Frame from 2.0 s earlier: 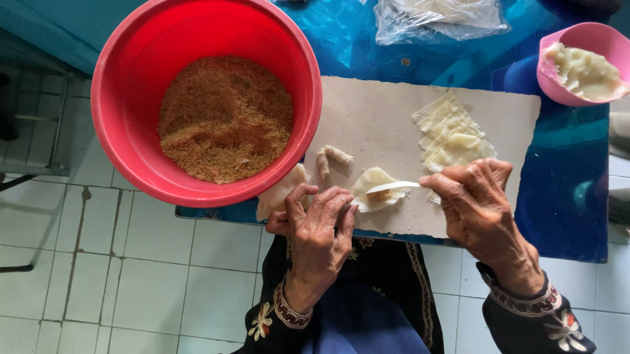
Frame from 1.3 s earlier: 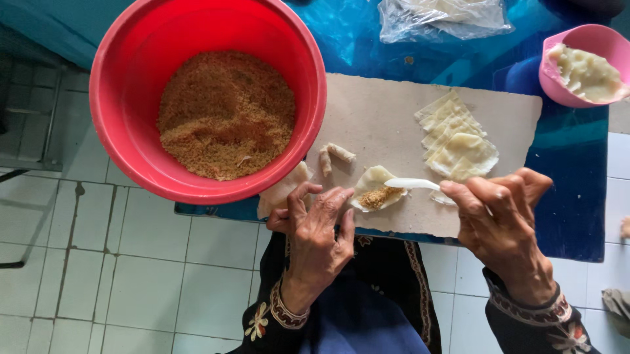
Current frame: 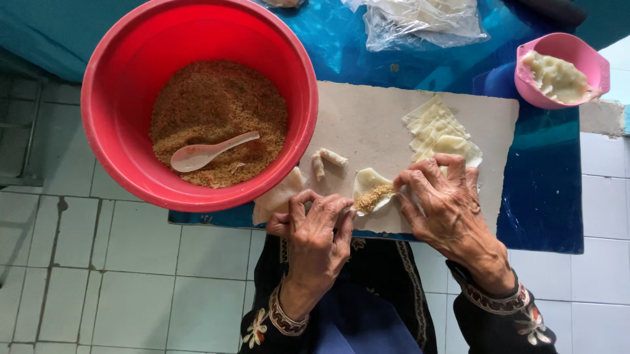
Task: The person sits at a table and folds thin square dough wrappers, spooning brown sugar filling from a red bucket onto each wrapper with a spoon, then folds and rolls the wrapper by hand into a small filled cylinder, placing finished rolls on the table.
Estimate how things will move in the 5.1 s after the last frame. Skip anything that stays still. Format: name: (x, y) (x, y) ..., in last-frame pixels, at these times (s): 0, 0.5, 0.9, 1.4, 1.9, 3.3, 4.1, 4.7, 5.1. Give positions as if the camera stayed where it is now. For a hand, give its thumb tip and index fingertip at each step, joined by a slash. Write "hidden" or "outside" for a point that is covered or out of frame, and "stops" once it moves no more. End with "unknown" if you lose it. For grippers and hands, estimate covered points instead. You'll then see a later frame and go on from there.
thin dough wrapper: (373, 193) (366, 193) (363, 190) stops
left hand: (354, 214)/(350, 200) (348, 212)/(344, 198) (357, 210)/(351, 197) (358, 218)/(364, 201) (346, 218)/(360, 195) (357, 203)/(358, 192) (348, 205)/(355, 189) (352, 202)/(354, 186) (348, 202)/(356, 181)
right hand: (400, 201)/(400, 184) (392, 198)/(391, 189) (385, 203)/(381, 193) (375, 206)/(379, 194) (372, 216)/(366, 198) (374, 212)/(367, 194) (371, 198)/(368, 190) (372, 200)/(369, 193) (373, 190)/(370, 185)

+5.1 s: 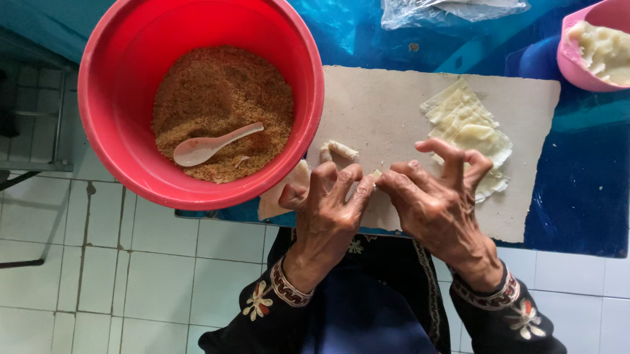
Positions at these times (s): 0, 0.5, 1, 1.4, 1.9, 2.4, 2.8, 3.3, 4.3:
thin dough wrapper: (374, 178) (369, 174) (368, 155) (388, 140) (310, 152) stops
thin dough wrapper: hidden hidden hidden hidden hidden (462, 186) (505, 166) (511, 179) (373, 186)
left hand: (358, 196)/(367, 174) (364, 188)/(363, 156) (326, 224)/(297, 196) (314, 232)/(287, 203) (337, 209)/(313, 172) (372, 207)/(365, 167) (410, 232)/(383, 165) (340, 265)/(304, 211) (353, 205)/(347, 201)
right hand: (385, 183)/(382, 178) (375, 188)/(380, 165) (376, 164)/(372, 130) (382, 153)/(384, 116) (318, 167)/(319, 136) (475, 200)/(478, 191) (538, 168)/(536, 167) (539, 189)/(532, 188) (344, 141)/(336, 132)

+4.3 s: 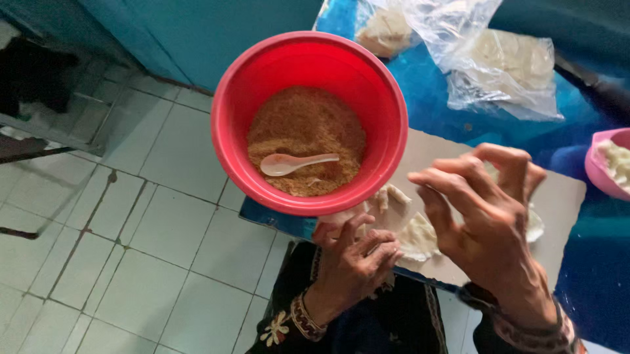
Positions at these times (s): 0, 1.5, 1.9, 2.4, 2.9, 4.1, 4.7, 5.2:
white plastic spoon: (297, 162) (358, 153) (440, 237) (434, 242) (429, 246) (347, 165) stops
left hand: (399, 253)/(394, 249) (390, 247)/(385, 246) (394, 252)/(395, 241) (393, 252)/(394, 237) (392, 258)/(390, 238) (396, 260)/(394, 254) (399, 258)/(400, 249) (405, 264)/(405, 257)
right hand: (420, 196)/(418, 187) (386, 144)/(378, 140) (469, 235)/(462, 228) (481, 249)/(464, 241) (476, 265)/(459, 253) (445, 263)/(455, 245) (443, 253)/(450, 245) (431, 261)/(439, 247)

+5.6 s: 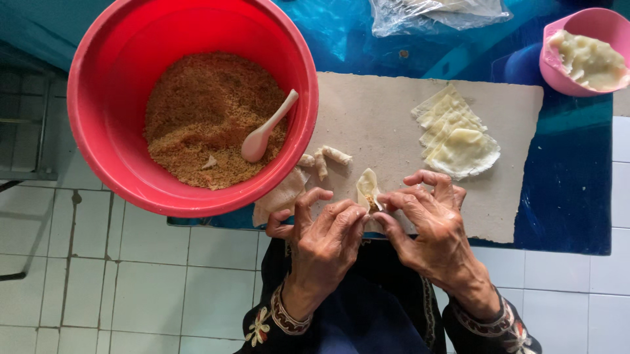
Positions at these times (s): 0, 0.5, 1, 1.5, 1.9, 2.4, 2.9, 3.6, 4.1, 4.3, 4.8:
thin dough wrapper: (368, 192) (368, 192) (368, 188) (367, 184) (366, 183) (366, 182) (367, 178) (367, 176) (361, 172) (355, 167) (357, 152)
left hand: (363, 216)/(360, 209) (361, 217)/(365, 207) (355, 214)/(363, 199) (362, 201)/(363, 192) (357, 205)/(362, 189) (358, 203)/(359, 190) (358, 200)/(360, 177) (352, 196)/(361, 173) (346, 188)/(356, 157) (331, 186)/(340, 154) (318, 184)/(311, 170)
right hand: (380, 217)/(384, 200) (383, 211)/(384, 201) (379, 221)/(376, 201) (380, 197)/(375, 191) (379, 196)/(373, 185) (384, 204)/(372, 186) (378, 187)/(374, 181) (383, 187)/(375, 181) (379, 186)/(373, 167) (368, 184)/(370, 155) (364, 154)/(369, 142)

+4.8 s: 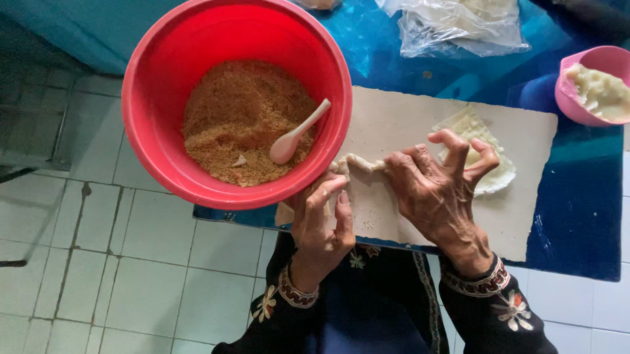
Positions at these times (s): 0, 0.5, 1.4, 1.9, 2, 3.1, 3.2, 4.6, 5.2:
white plastic spoon: (297, 134) (297, 134) (297, 134) (297, 134) (297, 134) (297, 134) (297, 134) (296, 126) (283, 135)
thin dough wrapper: (379, 165) (339, 171) stops
thin dough wrapper: hidden hidden (477, 169) (480, 173) (478, 172) (543, 131) (560, 130) (393, 213) (393, 213)
left hand: (342, 192)/(339, 178) (336, 196)/(324, 176) (469, 213)/(481, 177) (451, 210)/(459, 176) (449, 209)/(458, 175) (463, 218)/(462, 187) (464, 217)/(464, 186) (362, 222)/(362, 217) (363, 223)/(361, 215)
right hand: (386, 168)/(392, 156) (357, 181)/(357, 160) (499, 180)/(502, 171) (471, 191)/(477, 183) (468, 192)/(477, 181) (574, 120)/(570, 124) (592, 115)/(587, 116) (320, 119)/(305, 110) (289, 129)/(268, 128)

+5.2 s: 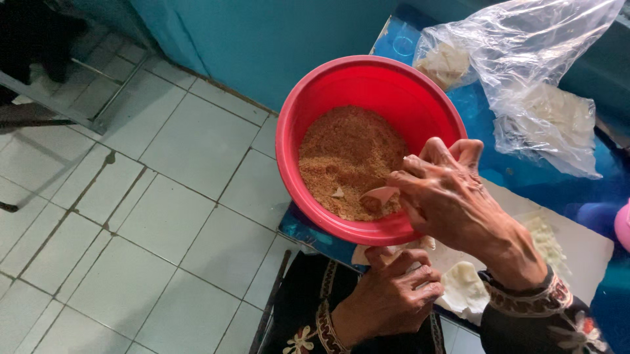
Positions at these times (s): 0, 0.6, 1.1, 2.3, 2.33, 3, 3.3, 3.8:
white plastic spoon: (382, 195) (423, 190) (444, 201) (474, 297) (474, 296) (364, 197) (369, 202) (369, 202)
thin dough wrapper: (464, 288) (464, 288) (464, 288) (464, 288) (464, 288) (464, 288) (464, 288) (471, 307)
left hand: (430, 301)/(434, 292) (430, 304)/(436, 297) (426, 304)/(438, 301) (436, 307)/(447, 305) (436, 308)/(447, 305) (429, 310)/(445, 305) (442, 313)/(450, 311) (462, 326)/(479, 313)
right hand: (404, 197)/(385, 190) (459, 193)/(450, 192) (501, 209)/(486, 201) (523, 317)/(522, 306) (524, 316)/(522, 306) (430, 222)/(425, 203) (510, 299)/(513, 289) (487, 316)/(497, 310)

